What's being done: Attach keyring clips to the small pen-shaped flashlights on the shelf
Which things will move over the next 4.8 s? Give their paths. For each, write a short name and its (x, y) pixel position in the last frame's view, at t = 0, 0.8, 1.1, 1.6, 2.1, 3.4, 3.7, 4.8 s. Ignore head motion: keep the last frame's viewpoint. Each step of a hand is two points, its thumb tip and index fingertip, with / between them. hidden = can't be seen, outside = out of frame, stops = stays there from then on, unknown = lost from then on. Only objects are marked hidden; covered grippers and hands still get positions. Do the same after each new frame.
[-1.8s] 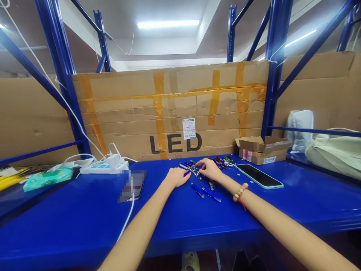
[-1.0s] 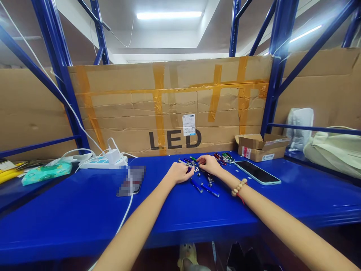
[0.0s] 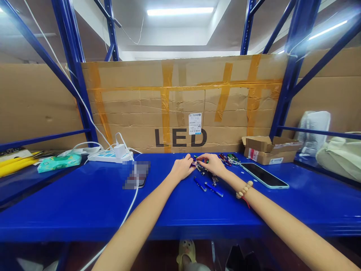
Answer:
left hand: (195, 165)/(192, 164) (189, 163)/(186, 166) (188, 162)/(185, 164) (188, 161)/(185, 165) (187, 163)/(184, 166) (189, 163)/(186, 166) (191, 164)/(187, 167) (189, 158)/(186, 164)
right hand: (199, 161)/(196, 160) (197, 160)/(197, 161) (194, 164)/(194, 165) (194, 161)/(194, 162) (195, 164)/(194, 164) (192, 159)/(197, 171) (194, 159)/(196, 170) (195, 155)/(200, 170)

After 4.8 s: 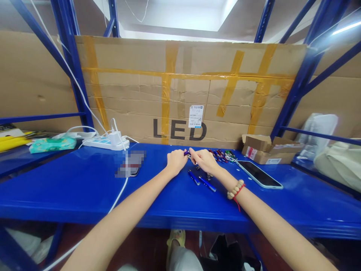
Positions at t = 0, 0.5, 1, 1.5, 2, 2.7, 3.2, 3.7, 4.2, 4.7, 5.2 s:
blue pen-shaped flashlight: (186, 154) (182, 156) (182, 156) (182, 156) (183, 157) (182, 157) (182, 157) (182, 156) (178, 151) (184, 152) (180, 150)
red keyring clip: hidden hidden hidden hidden hidden (206, 161) (205, 160) (205, 152) (197, 151) (194, 152) (191, 152)
left hand: (185, 151)/(182, 157) (183, 155)/(177, 158) (183, 156)/(178, 158) (183, 157)/(178, 159) (183, 157)/(178, 159) (183, 158)/(178, 159) (183, 158)/(178, 160) (183, 156)/(178, 159) (182, 145)/(185, 156) (191, 148)/(190, 159) (187, 144)/(187, 157)
right hand: (191, 148)/(196, 164) (207, 149)/(201, 143) (203, 153)/(198, 151) (213, 148)/(209, 145) (210, 160)/(218, 165) (209, 165)/(203, 163) (204, 163)/(204, 161) (203, 154)/(202, 154) (196, 150)/(196, 150) (196, 151)/(193, 151) (193, 150)/(194, 157)

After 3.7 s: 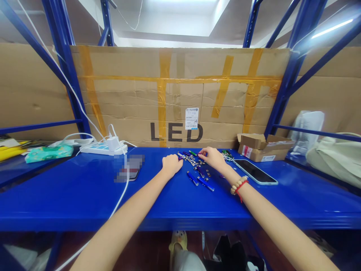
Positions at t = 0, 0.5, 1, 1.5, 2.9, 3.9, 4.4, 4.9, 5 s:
red keyring clip: (202, 154) (195, 153) (192, 154) (188, 153) (188, 158) (186, 152) stops
left hand: (181, 158)/(177, 161) (180, 147)/(183, 158) (189, 150)/(188, 161) (184, 146)/(185, 158) (187, 151)/(185, 163) unknown
right hand: (200, 155)/(200, 155) (193, 152)/(193, 152) (193, 153)/(191, 152) (191, 152)/(192, 158) (188, 158)/(188, 158) (194, 155)/(185, 151) (190, 154)/(185, 152) stops

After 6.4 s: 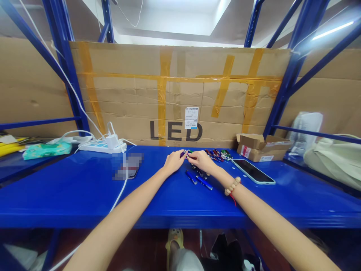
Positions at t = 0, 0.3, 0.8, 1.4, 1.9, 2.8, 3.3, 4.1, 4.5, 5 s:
blue pen-shaped flashlight: (182, 155) (180, 154) (181, 155) (182, 157) (204, 142) (205, 152) hidden hidden hidden hidden
red keyring clip: (187, 155) (187, 152) (186, 152) (190, 157) (214, 143) hidden hidden hidden hidden hidden
left hand: (187, 151)/(186, 157) (183, 153)/(182, 159) (184, 158)/(183, 161) (183, 159)/(181, 161) (181, 157)/(178, 162) (182, 156)/(179, 163) (184, 155)/(179, 164) (185, 156)/(179, 164) (185, 160)/(179, 166) (185, 161)/(179, 166)
right hand: (188, 158)/(191, 164) (189, 153)/(190, 158) (188, 153)/(186, 153) (187, 159)/(181, 154) (212, 138)/(206, 139) (210, 149)/(207, 149) (208, 154)/(204, 151) (204, 155)/(202, 155) (204, 158)/(201, 156) (202, 159)/(201, 157)

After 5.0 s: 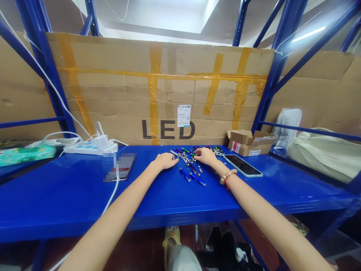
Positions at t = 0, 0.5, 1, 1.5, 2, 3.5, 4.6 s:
green pen-shaped flashlight: (192, 154) (188, 151) (183, 153) (180, 154) (179, 152) (176, 156) (175, 156)
left hand: (179, 159)/(173, 164) (180, 156)/(175, 159) (182, 154)/(179, 155) (178, 153)/(176, 153) (178, 155)/(176, 154) (173, 157)/(174, 160) (178, 155)/(176, 157)
right hand: (196, 157)/(194, 154) (191, 153)/(187, 150) (184, 156)/(181, 153) (184, 153)/(182, 153) (181, 154)/(180, 151) (183, 161)/(182, 160) (179, 154)/(177, 154)

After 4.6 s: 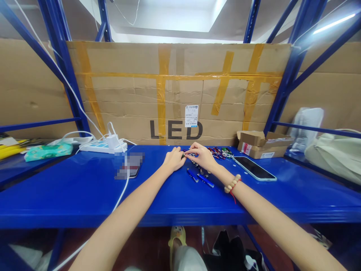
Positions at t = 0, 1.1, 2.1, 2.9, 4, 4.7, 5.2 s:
right hand: (186, 155)/(184, 154) (186, 157)/(184, 156) (191, 161)/(190, 161) (189, 156)/(189, 156) (185, 155)/(185, 157) (189, 160)/(187, 157) (190, 161)/(189, 160)

